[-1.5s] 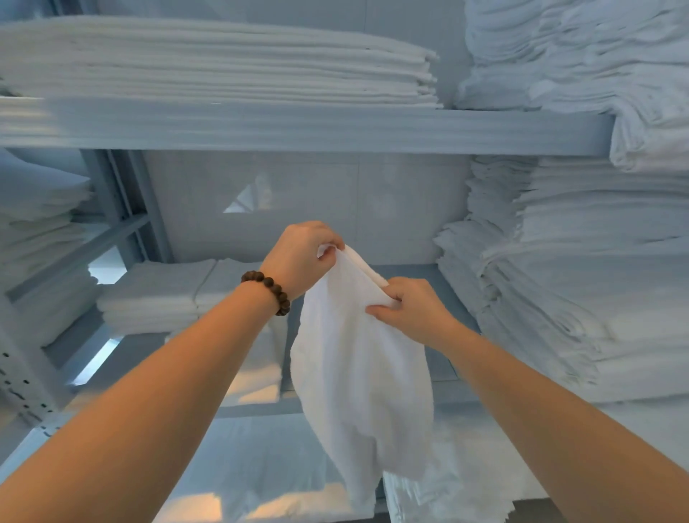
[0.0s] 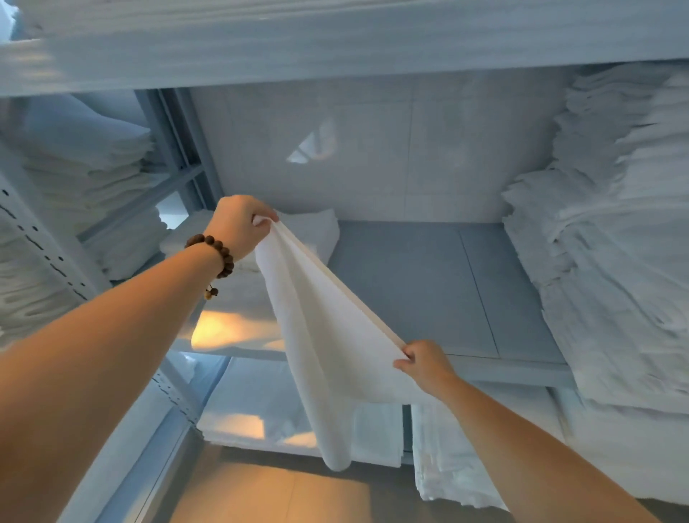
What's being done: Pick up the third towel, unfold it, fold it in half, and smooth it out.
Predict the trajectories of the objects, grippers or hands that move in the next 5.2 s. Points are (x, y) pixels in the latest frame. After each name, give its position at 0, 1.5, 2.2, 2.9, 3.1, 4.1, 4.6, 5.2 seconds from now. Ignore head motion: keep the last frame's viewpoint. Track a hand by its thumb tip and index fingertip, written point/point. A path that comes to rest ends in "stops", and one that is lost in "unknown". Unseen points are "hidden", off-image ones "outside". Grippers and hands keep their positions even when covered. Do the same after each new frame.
white towel: (328, 345) (390, 372) (384, 404) (346, 366) (340, 356) (349, 351) (378, 335) (374, 324)
left hand: (260, 217)/(274, 216) (337, 288)/(340, 285) (403, 297)/(395, 292) (335, 268)/(358, 268) (327, 259)/(349, 258) (289, 275)/(302, 273) (306, 262)/(310, 257) (315, 254)/(325, 262)
right hand: (394, 363)/(403, 369) (439, 292)/(442, 288) (404, 279)/(391, 292) (394, 339)/(389, 314) (385, 344)/(384, 320) (422, 293)/(426, 290) (462, 261)/(465, 262) (471, 274)/(462, 277)

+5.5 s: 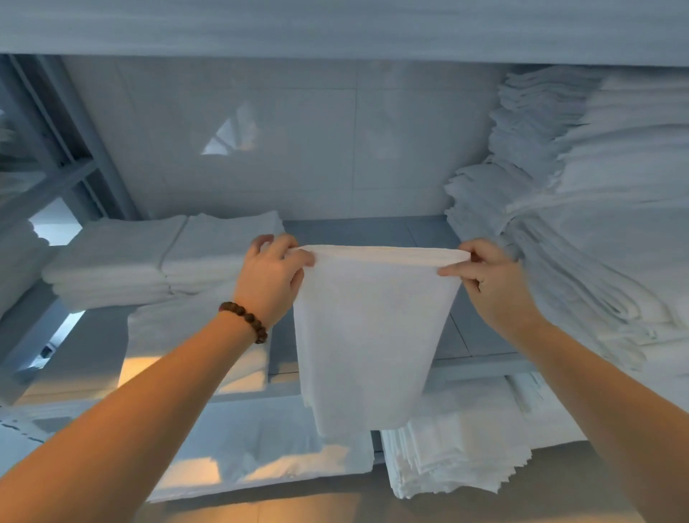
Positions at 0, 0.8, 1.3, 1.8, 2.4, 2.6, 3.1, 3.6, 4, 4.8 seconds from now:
white towel: (371, 334) (362, 320) (360, 330) (363, 333) (363, 308) (361, 311) (359, 306) (358, 283) stops
left hand: (287, 265)/(302, 262) (336, 262)/(316, 242) (335, 275)/(320, 263) (362, 299)/(356, 278) (355, 267)/(349, 252) (352, 275)/(347, 260) (339, 328)/(335, 307) (353, 317)/(348, 297) (348, 334)/(356, 329) (330, 344)/(349, 318)
right hand: (459, 270)/(441, 272) (399, 236)/(394, 234) (388, 266)/(382, 262) (365, 296)/(365, 279) (358, 264)/(357, 252) (361, 267)/(359, 255) (376, 325)/(376, 305) (371, 309)/(371, 291) (382, 340)/(381, 315) (391, 347)/(394, 314)

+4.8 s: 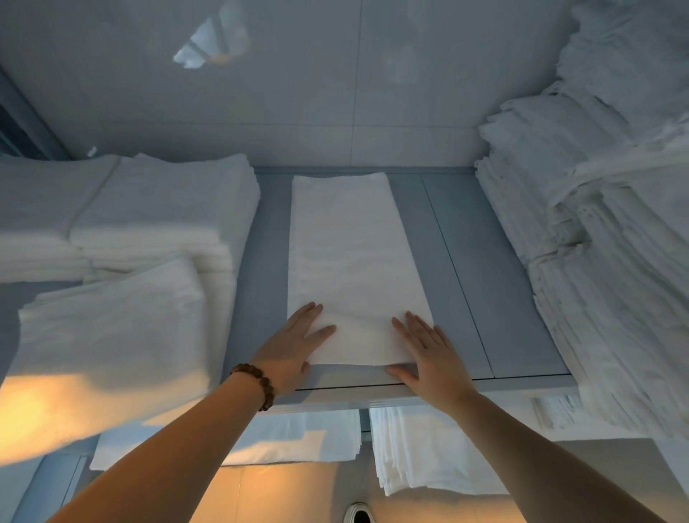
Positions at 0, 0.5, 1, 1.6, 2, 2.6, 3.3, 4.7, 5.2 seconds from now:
white towel: (351, 264) (352, 264) (357, 284) (356, 282) (356, 316) (351, 313) (354, 300) (351, 313) (352, 276)
left hand: (306, 354)/(334, 320) (307, 332)/(327, 310) (303, 377)/(330, 340) (322, 298)/(329, 290) (319, 350)/(327, 334) (293, 302)/(310, 290) (340, 254)/(331, 232) (353, 316)/(348, 285) (346, 290)/(344, 263)
right hand: (388, 364)/(396, 317) (421, 354)/(404, 317) (431, 395)/(403, 353) (368, 312)/(372, 282) (378, 351)/(379, 314) (362, 321)/(365, 293) (350, 251)/(345, 233) (360, 316)/(363, 285) (367, 294)/(367, 268)

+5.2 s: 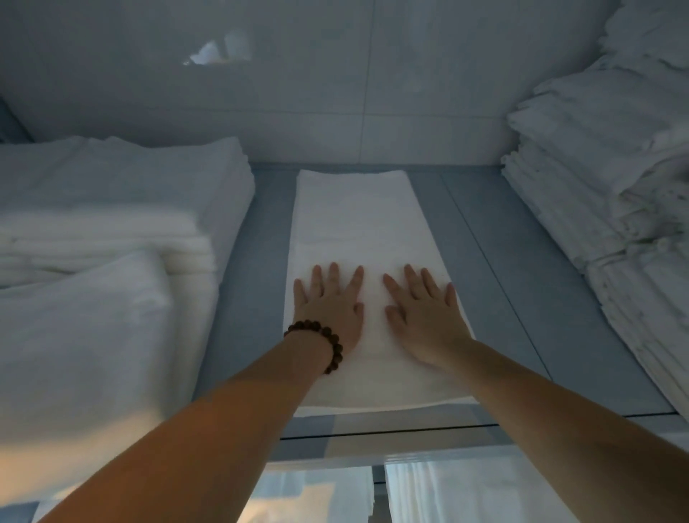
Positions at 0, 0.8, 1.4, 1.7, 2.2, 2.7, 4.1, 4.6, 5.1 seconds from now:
white towel: (368, 280) (369, 291) (373, 327) (377, 379) outside outside (364, 391) (368, 389) (355, 336)
left hand: (360, 298)/(357, 265) (386, 448)/(361, 341) (300, 476)/(354, 409) outside/(351, 477) outside unknown
right hand: (388, 304)/(386, 270) (384, 442)/(388, 345) (464, 469)/(402, 407) outside/(433, 469) outside outside (358, 330)/(355, 306) (386, 365)/(387, 318) (357, 328)/(358, 291)

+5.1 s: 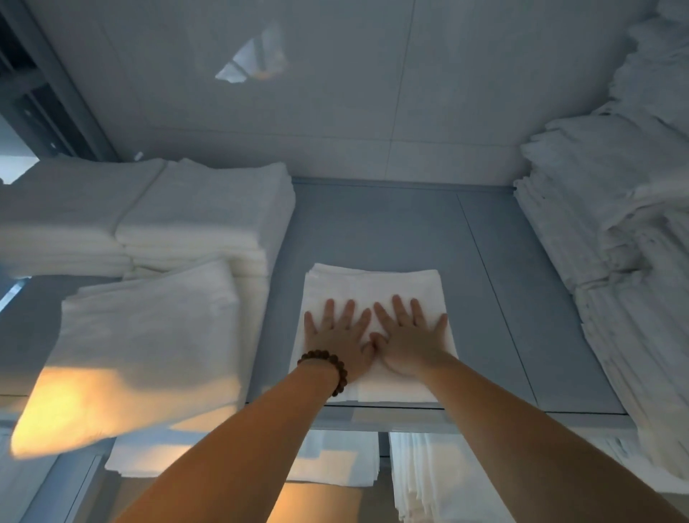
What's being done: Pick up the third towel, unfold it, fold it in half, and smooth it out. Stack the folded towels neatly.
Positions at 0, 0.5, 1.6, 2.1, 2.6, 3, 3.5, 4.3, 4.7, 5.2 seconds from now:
folded white towel: (142, 350) (142, 350) (142, 350) (142, 350) (142, 350) (142, 350) (143, 350) (146, 349) (151, 348) (109, 309)
left hand: (371, 334)/(365, 304) (356, 358)/(350, 319) (318, 342)/(303, 312) (245, 412)/(223, 375) (133, 422)/(117, 387) (52, 368)/(46, 341) (90, 366)/(77, 348) (65, 380)/(55, 349) (79, 365)/(95, 342) (22, 331)/(31, 283)
right hand: (375, 329)/(378, 299) (397, 354)/(412, 318) (444, 338)/(443, 311) (381, 375)/(374, 342) (267, 378)/(267, 346) (212, 343)/(218, 314) (202, 344)/(225, 298) (197, 342)/(208, 301) (199, 342)/(204, 309) (179, 300)/(158, 274)

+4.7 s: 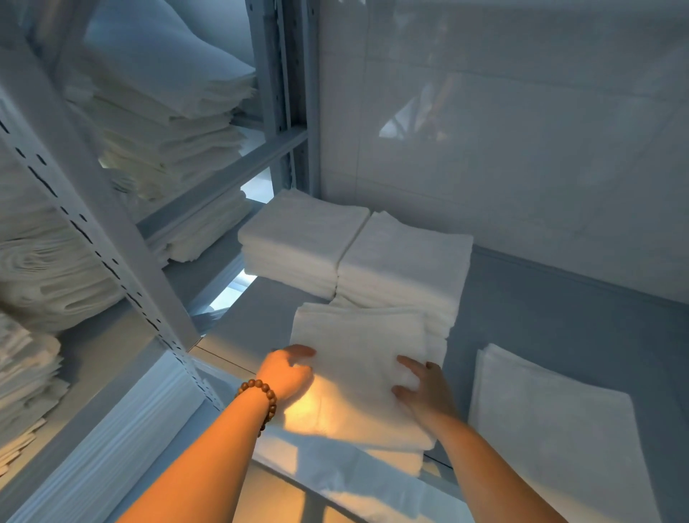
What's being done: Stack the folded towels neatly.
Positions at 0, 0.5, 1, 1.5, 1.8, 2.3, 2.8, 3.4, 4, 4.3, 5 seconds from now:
folded white towel: (358, 374) (358, 340) (343, 275) (314, 219) (314, 203) (308, 215) stops
folded white towel: (401, 460) (401, 460) (401, 460) (401, 460) (401, 460) (401, 460) (401, 460) (401, 460) (401, 460) (401, 460) (370, 388)
left hand: (307, 368)/(317, 353) (299, 336)/(307, 300) (290, 270)/(294, 236) (266, 209)/(282, 186) (275, 194)/(288, 173) (272, 206)/(280, 200) (287, 213)/(287, 197) (329, 280)/(331, 258) (366, 328)/(360, 305) (338, 345)/(331, 327) (331, 360)/(333, 346)
right hand: (394, 383)/(397, 353) (405, 349)/(394, 322) (391, 292)/(386, 264) (350, 230)/(350, 208) (346, 212)/(345, 192) (336, 218)/(341, 206) (318, 216)/(335, 201) (380, 299)/(394, 281) (437, 359)/(441, 337) (422, 373)/(433, 351) (416, 392)/(426, 365)

